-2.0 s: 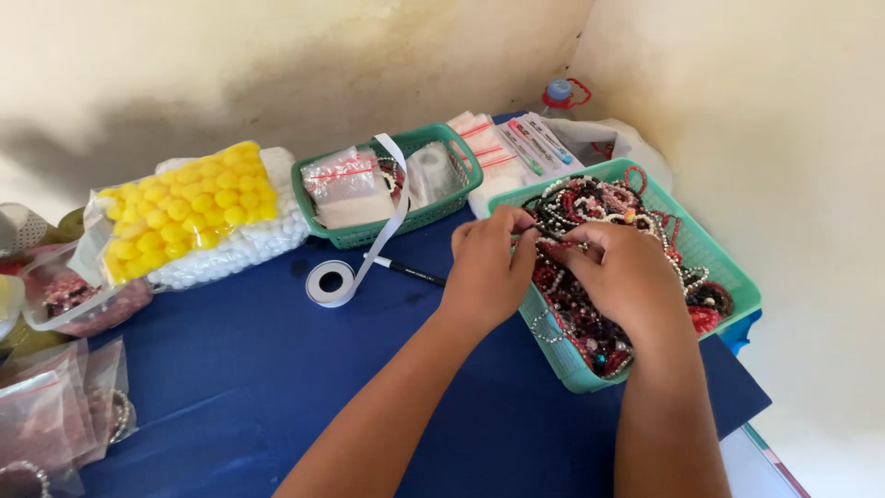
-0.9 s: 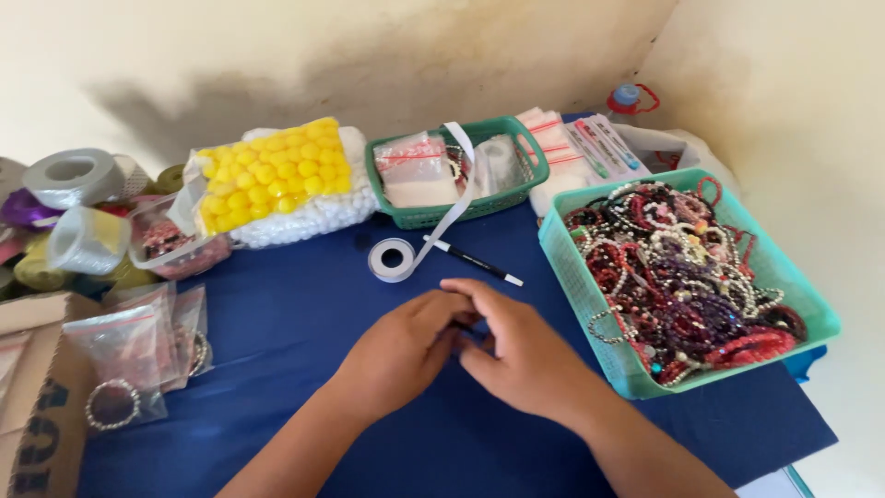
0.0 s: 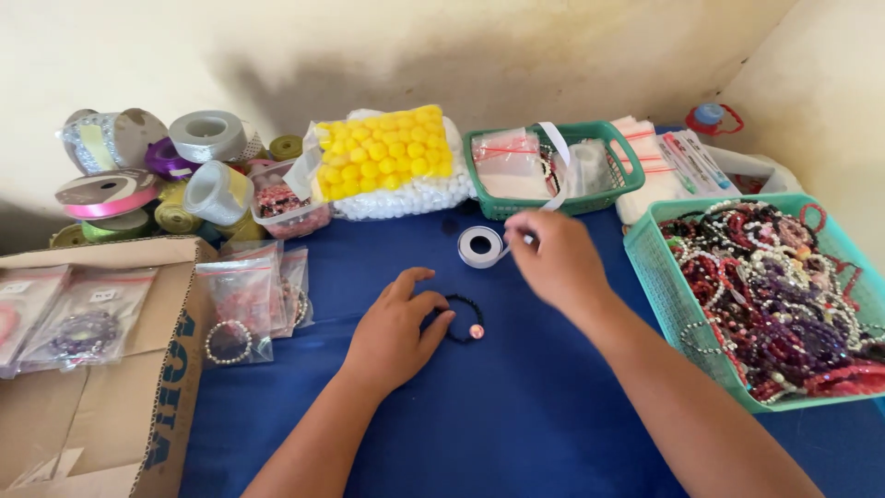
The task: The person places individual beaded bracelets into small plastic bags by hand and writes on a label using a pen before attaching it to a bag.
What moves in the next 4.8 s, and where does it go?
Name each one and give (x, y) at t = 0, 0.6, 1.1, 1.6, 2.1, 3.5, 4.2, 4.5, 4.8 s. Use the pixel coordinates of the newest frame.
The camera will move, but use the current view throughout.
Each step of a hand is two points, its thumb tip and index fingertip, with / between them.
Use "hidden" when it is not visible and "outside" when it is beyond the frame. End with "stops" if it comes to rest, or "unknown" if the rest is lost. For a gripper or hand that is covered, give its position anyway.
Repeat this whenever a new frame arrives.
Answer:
black bracelet with a pink bead: (460, 318) (460, 318) (460, 318) (460, 318) (460, 318) (460, 318) (460, 318) (464, 298) (466, 292)
small clear zip bag: hidden (509, 155) (459, 215) (450, 256) (436, 256) (445, 302) (422, 288) (418, 298) (424, 301)
left hand: (449, 317)/(443, 307) (441, 289)/(425, 252) (433, 283)/(434, 271) (439, 292)/(446, 285) (440, 296)/(441, 270) (469, 346)/(445, 257) (443, 309)/(422, 258) (435, 325)/(422, 268) (440, 332)/(427, 272)
right hand: (509, 235)/(509, 225) (522, 154)/(526, 137) (482, 239)/(479, 229) (465, 297)/(464, 292) (462, 302)/(464, 295) (468, 298)/(459, 281) (467, 324)/(469, 283) (474, 310)/(475, 296) (480, 296)/(485, 287)

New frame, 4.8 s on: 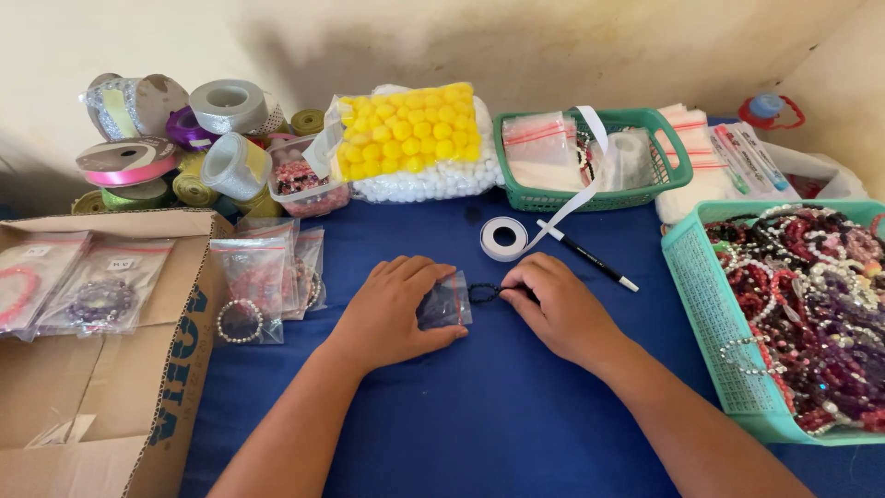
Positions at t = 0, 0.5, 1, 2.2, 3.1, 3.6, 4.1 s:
black bracelet with a pink bead: (489, 293) (489, 286) (478, 301) (468, 317) (461, 316) (458, 310) (474, 319)
small clear zip bag: (444, 300) (448, 299) (452, 304) (462, 316) (460, 313) (457, 305) (473, 310)
left hand: (459, 334)/(449, 269) (464, 329)/(452, 269) (468, 340)/(459, 273) (483, 358)/(472, 280) (484, 357)/(472, 264) (487, 346)/(465, 251) (460, 291)/(463, 296)
right hand: (503, 298)/(509, 289) (507, 286)/(510, 278) (503, 290)/(490, 284) (498, 324)/(499, 316) (488, 321)/(484, 311) (480, 327)/(468, 312) (508, 281)/(502, 277)

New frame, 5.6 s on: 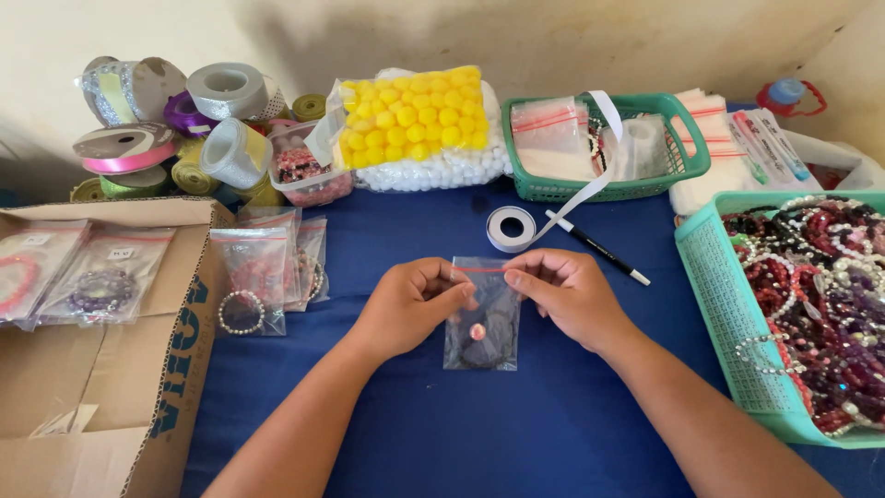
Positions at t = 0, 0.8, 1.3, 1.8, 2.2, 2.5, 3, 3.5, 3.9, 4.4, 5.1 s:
black bracelet with a pink bead: (484, 343) (478, 354) (481, 363) (477, 365) (473, 363) (474, 364) (477, 338) (477, 334) (455, 289) (375, 247) (356, 268)
small clear zip bag: (483, 314) (475, 327) (477, 343) (475, 347) (472, 345) (473, 343) (475, 314) (475, 309) (450, 270) (374, 238) (356, 248)
zip bag with a silver pearl bracelet: (250, 282) (250, 282) (250, 282) (250, 282) (250, 282) (250, 282) (250, 282) (250, 282) (250, 282) (250, 282) (257, 239)
left hand: (467, 289)/(468, 290) (467, 286)/(471, 286) (478, 301)/(469, 299) (479, 296)/(478, 294) (480, 296)/(476, 296) (480, 294)/(476, 296) (451, 272)/(448, 275) (447, 267)/(445, 273) (422, 252)/(387, 202) (342, 232)/(325, 211) (273, 248)/(256, 256)
right hand: (512, 277)/(504, 273) (506, 286)/(501, 288) (500, 295)/(497, 298) (496, 298)/(491, 298) (494, 297)/(489, 298) (496, 294)/(491, 297) (509, 274)/(504, 280) (509, 272)/(501, 271) (457, 365)/(453, 302) (368, 341)/(372, 269) (360, 339)/(363, 265)

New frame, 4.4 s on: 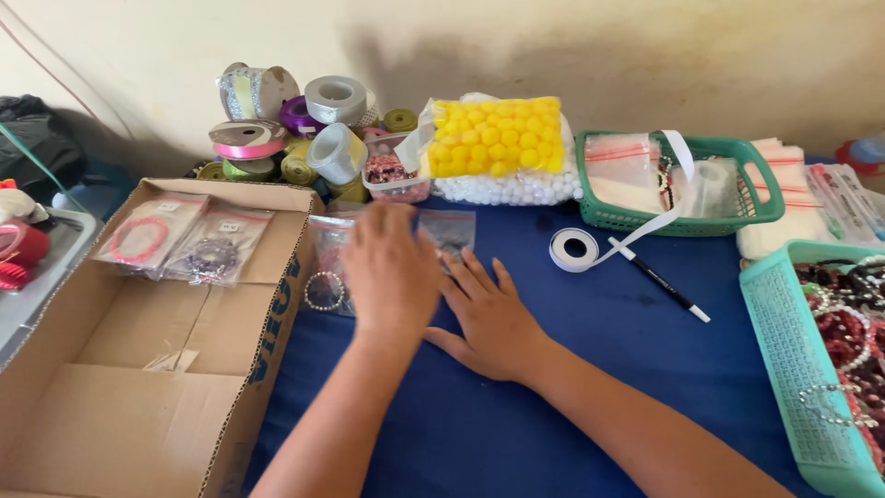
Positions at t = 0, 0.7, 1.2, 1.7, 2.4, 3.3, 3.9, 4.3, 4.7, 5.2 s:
black bracelet with a pink bead: (449, 249) (430, 271) stops
zip bag with a silver pearl bracelet: (329, 266) (339, 232) (339, 228) (344, 230) (342, 230) (344, 229) (330, 268) stops
zip bag with a pink bracelet: (358, 245) (360, 239) (363, 238) (365, 238) (365, 235) (364, 233) (365, 252) (365, 264) stops
left hand: (421, 232)/(409, 212) (352, 242)/(335, 247) (347, 231)/(338, 250) (342, 222)/(340, 245) (359, 244)/(333, 243) (388, 240)/(337, 237) (415, 246)/(370, 194) (482, 275)/(471, 236) (504, 288)/(476, 232) (581, 373)/(577, 312)
right hand: (428, 336)/(438, 271) (423, 333)/(432, 266) (423, 334)/(432, 267) (424, 335)/(431, 269) (424, 335)/(431, 270) (423, 336)/(431, 271) (440, 313)/(467, 241) (492, 277)/(496, 237) (547, 356)/(547, 312) (594, 394)/(614, 311)

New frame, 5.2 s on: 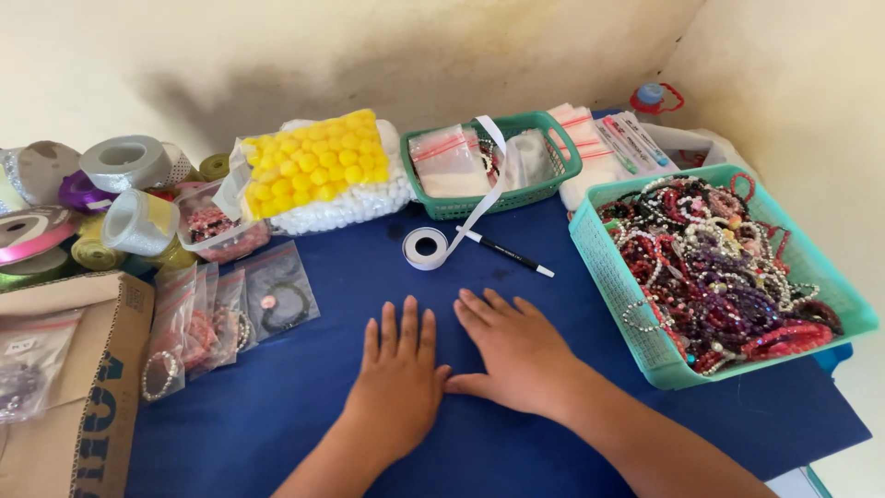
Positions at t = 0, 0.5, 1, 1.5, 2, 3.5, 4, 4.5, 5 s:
pink and dark beaded charm bracelet: hidden hidden hidden hidden hidden (669, 269) (656, 239) (479, 321) (429, 335)
white pearl bracelet: hidden hidden (684, 242) (664, 228) (656, 237) stops
left hand: (444, 369)/(428, 311) (502, 364)/(491, 304) (640, 244)/(633, 221) (637, 242)/(623, 209) (647, 238)/(630, 234) (660, 279)/(654, 263) (648, 244)/(646, 236) (491, 317)/(488, 319) (410, 304)/(410, 299)
right hand: (454, 387)/(458, 301) (582, 280)/(588, 275) (659, 258)/(673, 241) (690, 214)/(700, 213) (717, 264)/(720, 267) (693, 264)/(698, 269) (680, 242)/(677, 228) (535, 294)/(545, 262) (441, 324)/(440, 310)

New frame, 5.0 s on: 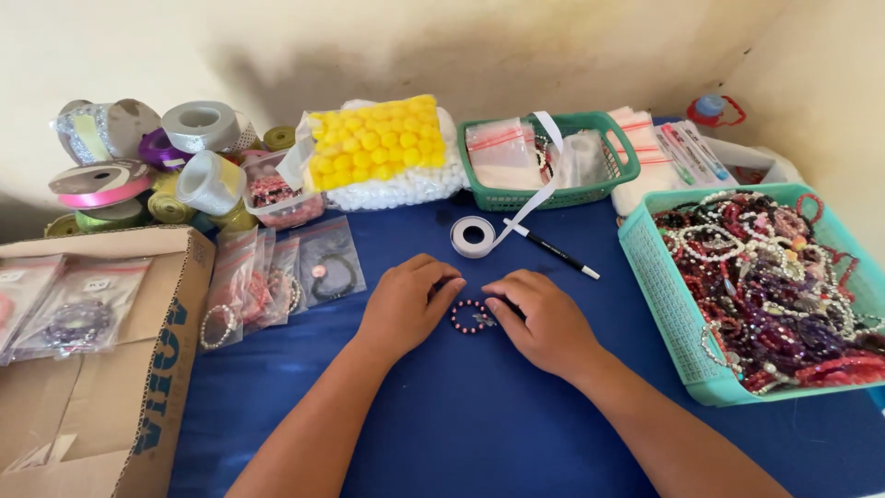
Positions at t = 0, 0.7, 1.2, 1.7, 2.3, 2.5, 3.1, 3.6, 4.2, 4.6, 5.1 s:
pink and dark beaded charm bracelet: (472, 317) (471, 317) (471, 317) (471, 317) (471, 317) (471, 317) (471, 317) (471, 317) (471, 317) (471, 317) (486, 271)
small clear zip bag: hidden (496, 148) (500, 151) (458, 231) (455, 247) (452, 240) (449, 244) (446, 241) (441, 270) (448, 292) (442, 283)
left hand: (459, 283)/(458, 279) (452, 288)/(452, 284) (452, 287)/(451, 287) (452, 286)/(448, 254) (454, 294)/(454, 288) (450, 276)/(448, 271) (465, 291)/(460, 290) (462, 283)/(455, 279) (441, 289)/(462, 243) (439, 279)/(445, 266) (428, 265)/(434, 262)
right hand: (489, 305)/(488, 292) (509, 149)/(523, 128) (509, 152)/(517, 146) (474, 272)/(479, 263) (480, 284)/(479, 273) (486, 275)/(495, 264) (468, 286)/(468, 279) (475, 279)/(471, 275) (475, 285)/(471, 278) (493, 290)/(489, 270) (498, 288)/(495, 267)

